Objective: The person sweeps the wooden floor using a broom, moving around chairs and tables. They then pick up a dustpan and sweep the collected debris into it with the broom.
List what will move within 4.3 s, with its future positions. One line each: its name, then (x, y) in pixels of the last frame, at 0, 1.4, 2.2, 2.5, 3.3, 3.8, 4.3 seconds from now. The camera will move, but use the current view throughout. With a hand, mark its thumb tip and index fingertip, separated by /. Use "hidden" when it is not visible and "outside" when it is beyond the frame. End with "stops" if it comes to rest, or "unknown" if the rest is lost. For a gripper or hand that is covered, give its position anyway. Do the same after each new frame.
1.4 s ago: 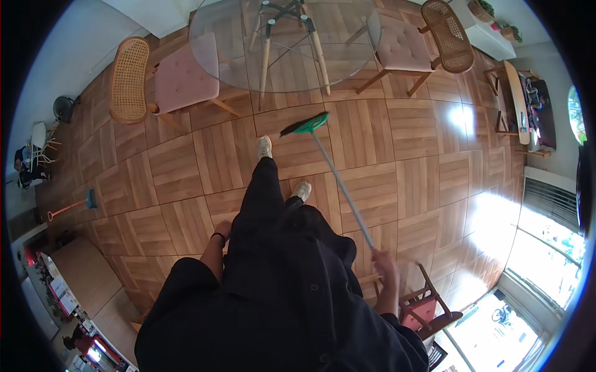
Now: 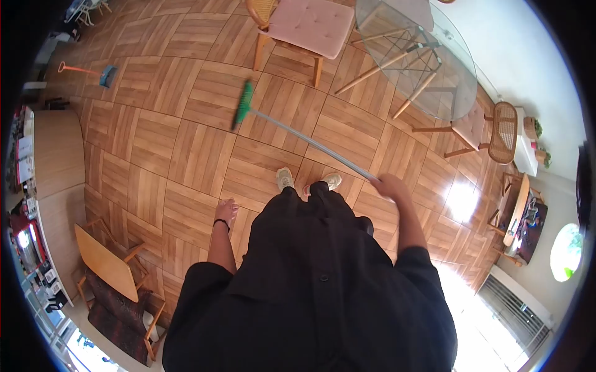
green broom with grey handle: (300, 136) (237, 112) (338, 208) (384, 232) (243, 81) (293, 200) (324, 259)
left hand: (234, 199)/(234, 202) (243, 240)/(246, 243) (367, 235)/(370, 232) (412, 224)/(413, 221) (389, 218)/(390, 213) (413, 177)/(411, 178) (388, 258)/(390, 253)
right hand: (371, 179)/(379, 186) (306, 134)/(319, 142) (344, 164)/(342, 155) (376, 202)/(372, 198) (249, 48)/(249, 42) (280, 150)/(278, 132) (311, 232)/(308, 219)

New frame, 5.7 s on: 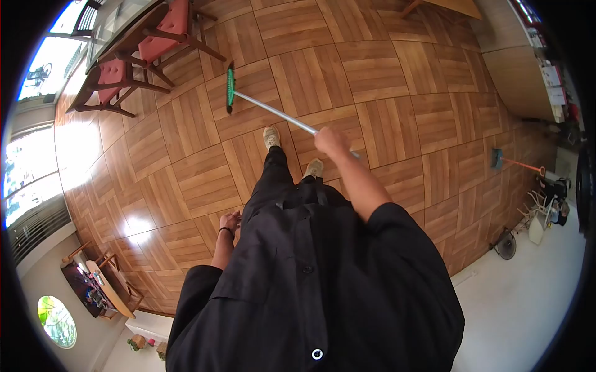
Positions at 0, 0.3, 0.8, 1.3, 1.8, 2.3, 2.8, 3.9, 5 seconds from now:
green broom with grey handle: (274, 111) (273, 104) (394, 145) (312, 76) (267, 37) (411, 101) (416, 47) (384, 41) outside
left hand: (239, 210)/(240, 215) (224, 193)/(226, 198) (210, 139)/(211, 145) (212, 152)/(211, 152) (204, 135)/(207, 142) (225, 66)/(226, 73) (231, 74)/(224, 80) (247, 19)/(244, 24) (259, 4)/(258, 9)
right hand: (320, 136)/(325, 139) (327, 135)/(335, 144) (415, 174)/(419, 181) (366, 109)/(379, 121) (312, 57)/(323, 66) (448, 140)/(451, 148) (450, 74)/(456, 84) (425, 71)/(433, 83) outside

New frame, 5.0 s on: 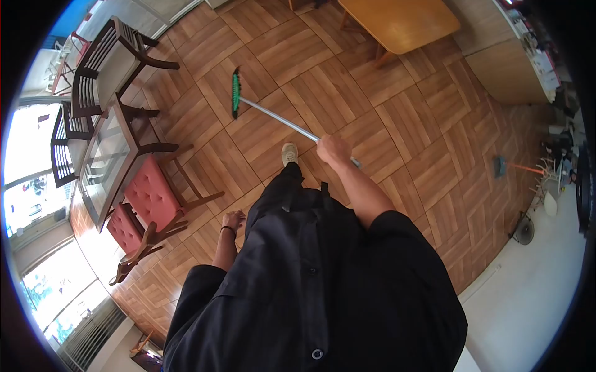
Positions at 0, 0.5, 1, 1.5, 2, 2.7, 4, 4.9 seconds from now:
green broom with grey handle: (281, 120) (292, 101) (398, 153) (362, 96) (336, 57) (464, 103) (371, 44) (370, 34)
left hand: (241, 212)/(242, 214) (216, 198)/(219, 204) (228, 126)/(229, 132) (233, 146)/(234, 151) (239, 113)/(241, 117) (284, 54)/(283, 58) (270, 62)/(267, 65) (283, 56)/(280, 61)
right hand: (319, 142)/(326, 146) (333, 134)/(340, 141) (429, 188)/(433, 196) (396, 134)/(401, 144) (372, 84)/(375, 93) (475, 121)/(478, 128) (401, 73)/(408, 88) (425, 52)/(437, 62)

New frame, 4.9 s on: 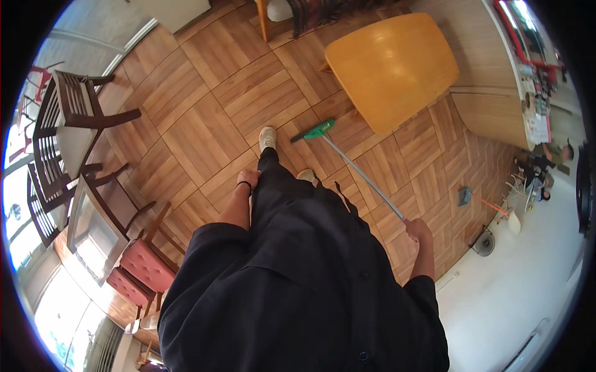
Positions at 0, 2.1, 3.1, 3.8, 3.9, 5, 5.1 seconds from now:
green broom with grey handle: (357, 168) (349, 292) (443, 225) (377, 280) (375, 288) (441, 268) (430, 277)
left hand: (258, 175)/(254, 176) (383, 155)/(378, 156) (435, 140)/(434, 140) (449, 185)/(448, 182) (451, 195)/(451, 193) (460, 224)/(460, 222) (458, 224)/(458, 223)
right hand: (404, 219)/(411, 232) (328, 326)/(320, 333) (426, 232)/(421, 233) (361, 306)/(355, 308) (366, 305)/(360, 304) (426, 290)/(419, 292) (417, 305)/(411, 307)

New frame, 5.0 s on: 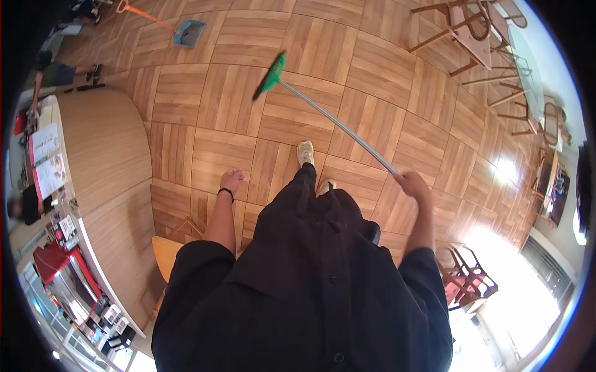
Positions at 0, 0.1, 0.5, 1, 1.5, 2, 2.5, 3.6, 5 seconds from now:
green broom with grey handle: (332, 120) (363, 139) (450, 184) (425, 98) (361, 48) (473, 126) (456, 75) outside outside
left hand: (241, 171)/(241, 175) (246, 168)/(245, 172) (272, 146)/(271, 151) (277, 158)/(278, 163) (308, 171)/(303, 178) (318, 108)/(318, 115) (307, 84)/(309, 89) (310, 34)/(312, 39) (340, 7)/(342, 13)
right hand: (395, 176)/(403, 184) (427, 206)/(430, 215) (466, 227)/(467, 232) (449, 127)/(448, 129) (410, 78)/(413, 80) (504, 161)/(507, 168) (480, 97)/(479, 101) (484, 11)/(490, 18) outside

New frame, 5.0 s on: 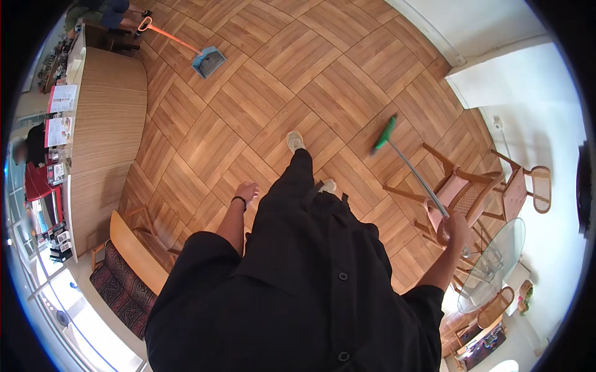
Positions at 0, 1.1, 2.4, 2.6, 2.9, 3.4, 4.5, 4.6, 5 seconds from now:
green broom with grey handle: (417, 176) (194, 77) (165, 38) (162, 52) (181, 103) (186, 63) (134, 152) (136, 155) (165, 107)
left hand: (257, 183)/(257, 188) (237, 201)/(242, 202) (247, 156)/(252, 153) (242, 163)/(248, 162) (248, 171)/(252, 171) (254, 175)/(259, 172) (201, 169)/(206, 168) (202, 183)/(207, 182) (182, 202)/(186, 202)
right hand: (446, 214)/(449, 216) (220, 52)/(229, 51) (174, 11)/(178, 5) (171, 20)/(176, 13) (186, 66)/(191, 57) (194, 27)/(201, 20) (143, 119)/(150, 112) (145, 123)/(152, 117) (182, 75)/(189, 70)

